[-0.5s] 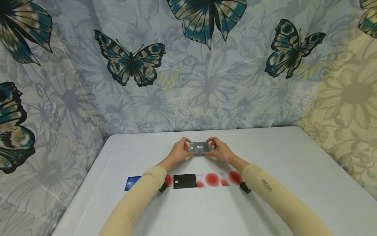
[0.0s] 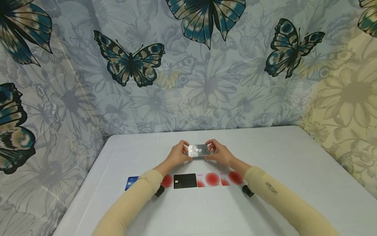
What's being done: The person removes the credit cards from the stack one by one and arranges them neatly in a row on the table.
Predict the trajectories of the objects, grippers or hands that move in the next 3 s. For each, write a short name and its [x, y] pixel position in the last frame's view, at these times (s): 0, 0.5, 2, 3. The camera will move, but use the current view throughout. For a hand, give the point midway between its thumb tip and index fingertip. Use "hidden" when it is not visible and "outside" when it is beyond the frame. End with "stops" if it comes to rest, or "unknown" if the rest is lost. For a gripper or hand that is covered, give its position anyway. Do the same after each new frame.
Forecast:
black VIP card with silver lettering: [198, 151] [198, 156] [212, 180] [246, 177]
left hand: [196, 153] [196, 159] [209, 184] [242, 180]
right hand: [211, 151] [211, 157] [227, 182] [260, 178]

